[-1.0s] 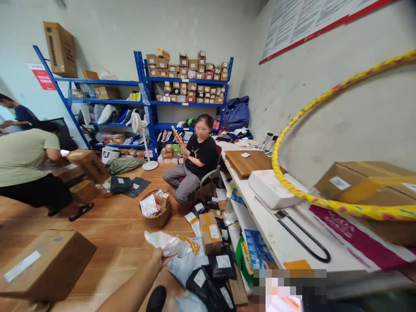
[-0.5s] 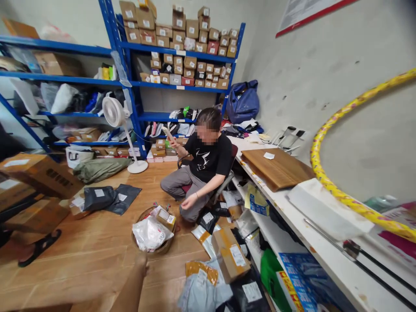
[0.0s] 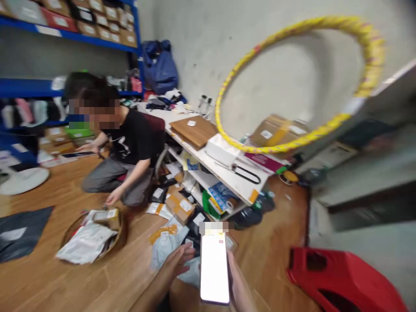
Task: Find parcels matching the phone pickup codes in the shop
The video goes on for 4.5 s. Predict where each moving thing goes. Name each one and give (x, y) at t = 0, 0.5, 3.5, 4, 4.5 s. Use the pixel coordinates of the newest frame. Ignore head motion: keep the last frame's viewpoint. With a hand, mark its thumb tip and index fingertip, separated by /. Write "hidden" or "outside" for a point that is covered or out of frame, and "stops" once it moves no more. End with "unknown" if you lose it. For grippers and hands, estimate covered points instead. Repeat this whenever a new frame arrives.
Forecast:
smartphone: (214, 265) outside hidden hidden hidden
left hand: (191, 246)/(201, 244) outside unknown
right hand: (235, 255)/(219, 250) outside unknown

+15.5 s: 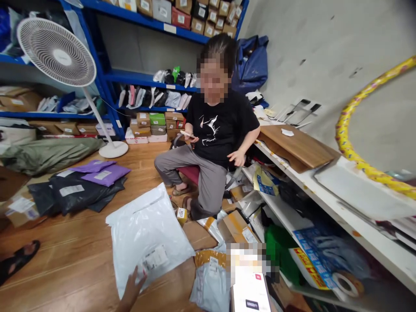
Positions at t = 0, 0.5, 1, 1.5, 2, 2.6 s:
large pale blue mailer bag: (147, 237) (100, 237) (100, 237) (100, 237) hidden hidden
left hand: (142, 272)/(140, 267) (184, 283)/(180, 270) unknown

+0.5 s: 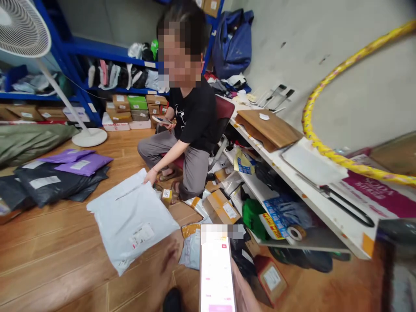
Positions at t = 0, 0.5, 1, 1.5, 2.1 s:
left hand: (170, 247)/(167, 239) outside unknown

